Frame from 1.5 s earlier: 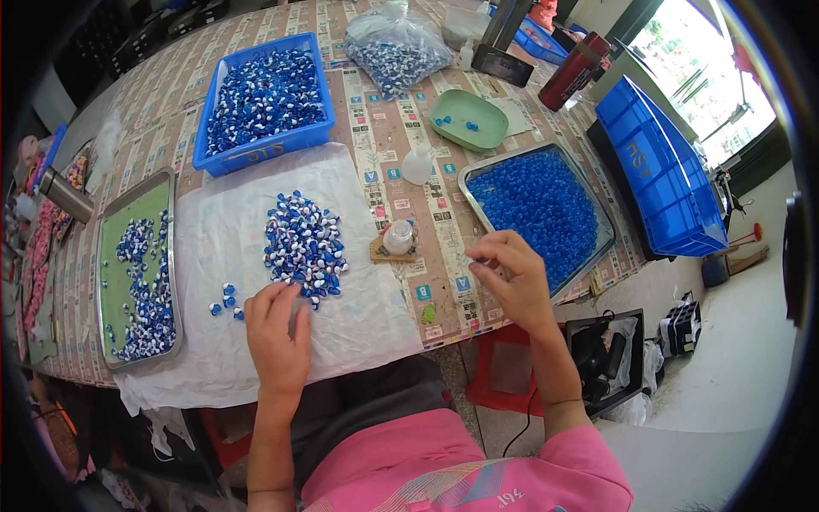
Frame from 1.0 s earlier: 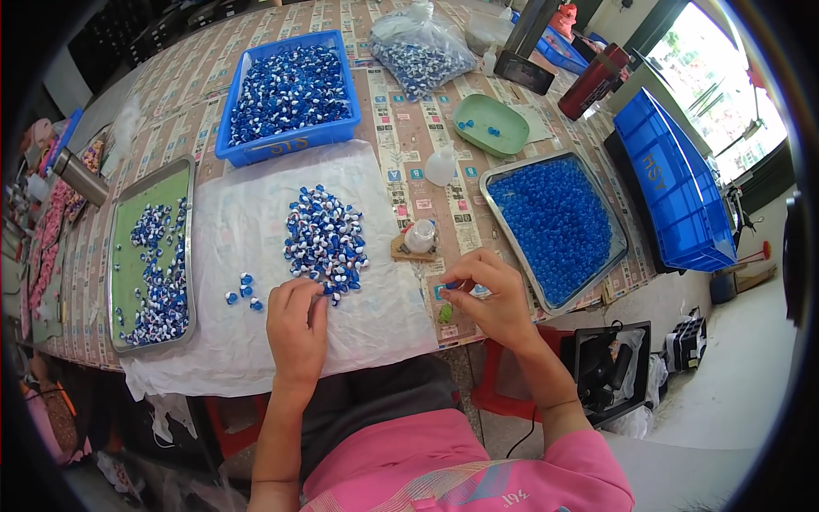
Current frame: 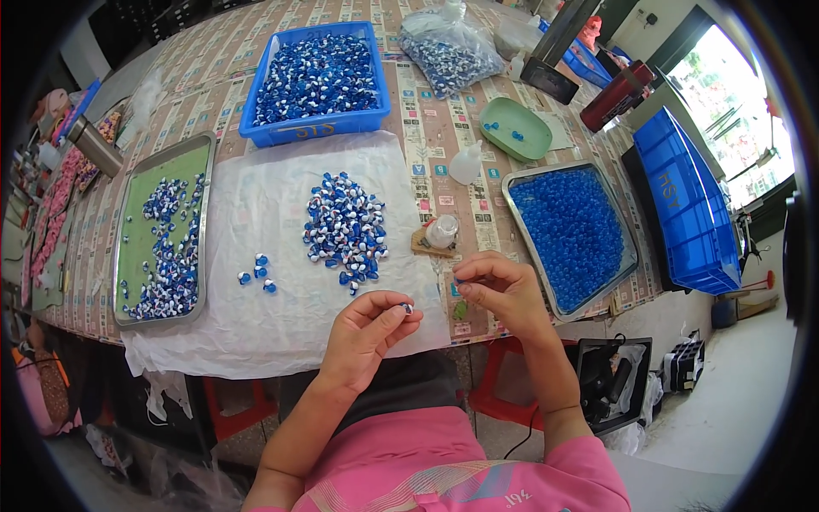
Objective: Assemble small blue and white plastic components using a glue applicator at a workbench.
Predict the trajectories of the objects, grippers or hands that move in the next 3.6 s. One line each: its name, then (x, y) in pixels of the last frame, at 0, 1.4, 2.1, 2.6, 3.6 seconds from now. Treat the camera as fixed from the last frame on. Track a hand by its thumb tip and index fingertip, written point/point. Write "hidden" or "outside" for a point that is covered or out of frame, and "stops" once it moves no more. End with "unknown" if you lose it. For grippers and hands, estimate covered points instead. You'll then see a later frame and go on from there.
blue and white plastic piece: (407, 308) (384, 309) (392, 310) (396, 314) (256, 303)
small translucent blue cap: (457, 282) (431, 231) (396, 312) (400, 317) (258, 303)
left hand: (398, 312)/(403, 299) (377, 318)/(380, 301) (383, 316)/(390, 301) (386, 319)/(393, 306) (259, 312)/(255, 300)
right hand: (463, 291)/(459, 273) (441, 234)/(437, 222) (412, 317)/(406, 304) (414, 321)/(411, 315) (452, 178)/(465, 156)

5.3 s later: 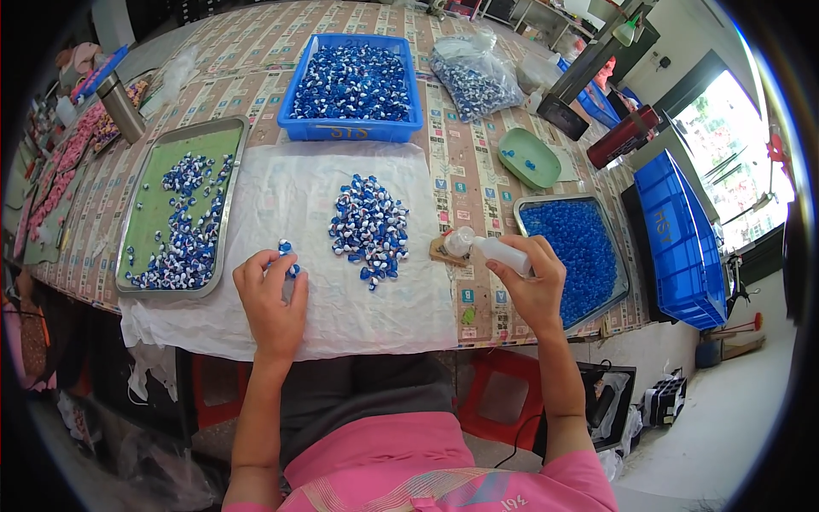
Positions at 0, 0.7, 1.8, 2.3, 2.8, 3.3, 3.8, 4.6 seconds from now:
translucent white squeeze bottle: (503, 256) (512, 248) (495, 186) (482, 179) stops
blue and white plastic piece: hidden hidden hidden hidden hidden hidden (399, 281) (424, 309)
small translucent blue cap: hidden hidden hidden hidden hidden hidden (497, 303) (461, 301)
right hand: (493, 264)/(506, 242) (500, 257)/(515, 237) (500, 193)/(505, 180) (515, 198)/(524, 174) (586, 273)/(585, 265) (581, 279)/(581, 271) (499, 312)/(500, 295) (461, 312)/(462, 297)

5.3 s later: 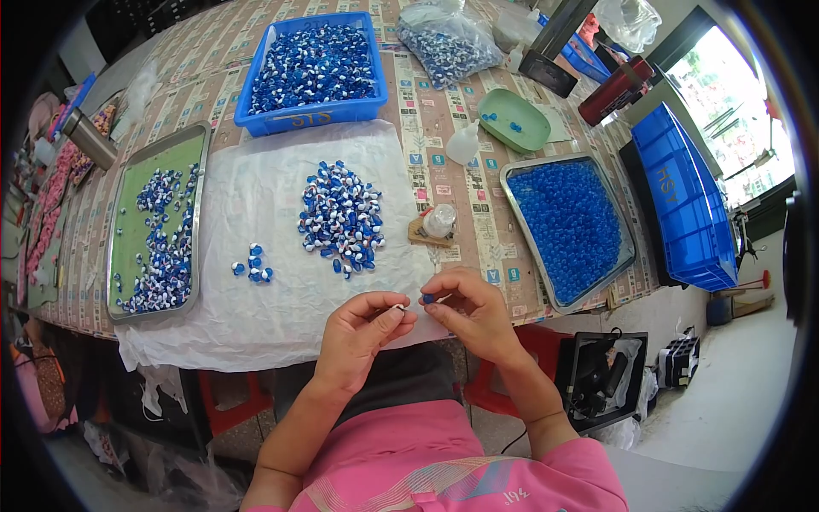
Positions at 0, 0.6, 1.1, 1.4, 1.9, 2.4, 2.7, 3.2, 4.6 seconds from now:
blue and white plastic piece: (402, 307) (397, 306) (396, 304) (393, 305) (390, 307) (381, 307) (379, 306) (382, 303) (392, 319)
small translucent blue cap: (427, 298) (424, 302) (425, 298) (420, 297) (457, 238) (431, 212) (427, 211) (401, 283) (394, 319)
left hand: (394, 311)/(400, 297) (385, 306)/(396, 293) (383, 304)/(394, 291) (380, 306)/(391, 293) (377, 308)/(386, 295) (366, 310)/(376, 295) (363, 309)/(373, 295) (364, 307)/(376, 293) (378, 319)/(388, 309)
right hand: (432, 309)/(428, 289) (428, 310)/(422, 296) (428, 306)/(422, 289) (426, 308)/(421, 292) (461, 251)/(460, 234) (439, 218)/(434, 201) (434, 218)/(430, 200) (407, 289)/(403, 273) (406, 325)/(404, 318)

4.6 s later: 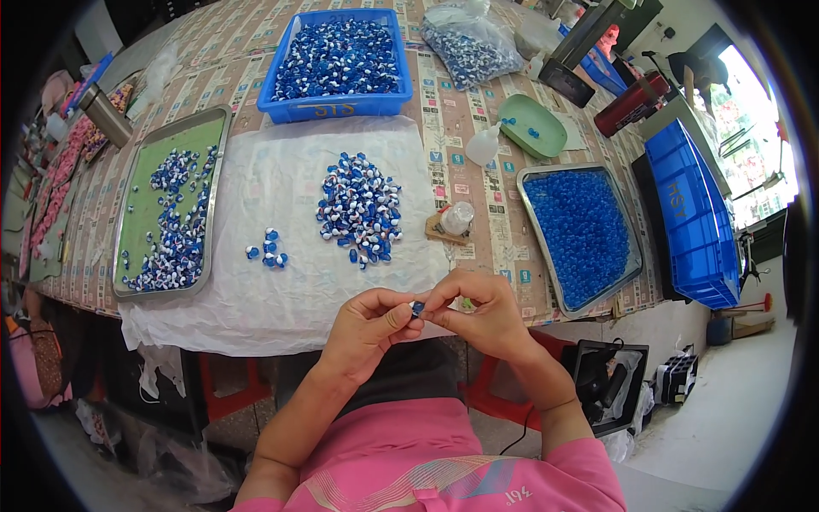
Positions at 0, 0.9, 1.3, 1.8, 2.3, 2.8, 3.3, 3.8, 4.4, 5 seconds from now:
blue and white plastic piece: (416, 308) (388, 306) (314, 280) (309, 278) (303, 275) stops
small translucent blue cap: (418, 308) (389, 303) (316, 281) (310, 278) (303, 276) (297, 273) stops
blue and white plastic piece: hidden hidden hidden hidden (378, 254) (438, 297) (442, 294) (437, 292) (428, 291) (417, 289)
small translucent blue cap: hidden hidden hidden (551, 228) (487, 272) (476, 276) (474, 277) (472, 276) (476, 209) (461, 210)
left hand: (404, 307)/(414, 299) (400, 292)/(403, 289) (332, 277)/(338, 266) (341, 265)/(346, 250) (372, 264)/(379, 249) (432, 300)/(435, 285) (433, 296)/(436, 284) (427, 295)/(431, 282) (416, 294)/(422, 281) (405, 293)/(414, 278)
right hand: (432, 315)/(431, 307) (491, 285)/(488, 269) (585, 228)/(583, 219) (560, 238)/(557, 229) (486, 285)/(487, 264) (480, 290)/(477, 274) (479, 289)/(472, 272) (477, 286)/(470, 268) (482, 218)/(482, 203) (471, 220)/(468, 204)

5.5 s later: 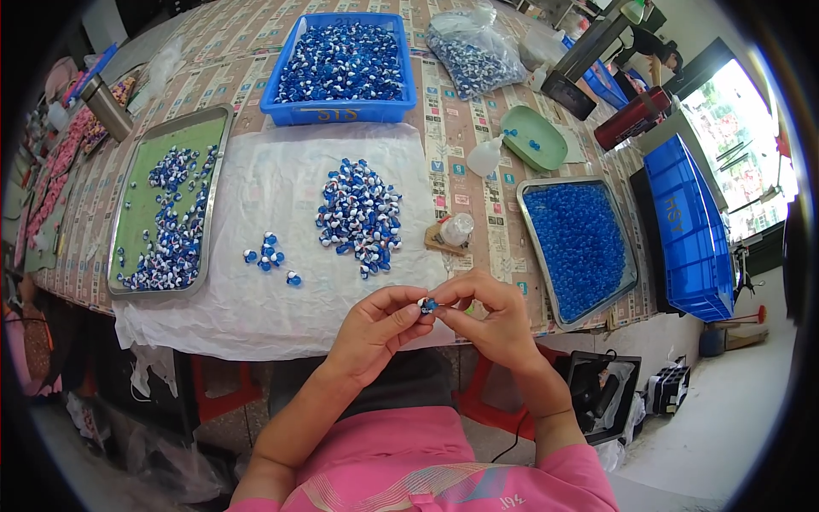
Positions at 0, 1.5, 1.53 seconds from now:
blue and white plastic piece: (424, 305) (337, 270) (333, 268)
small translucent blue cap: (431, 305) (338, 272) (334, 269)
left hand: (412, 307)/(423, 293) (332, 278)/(335, 268) (328, 276)/(331, 266)
right hand: (445, 312)/(441, 297) (567, 234)/(564, 224) (564, 235)/(561, 225)

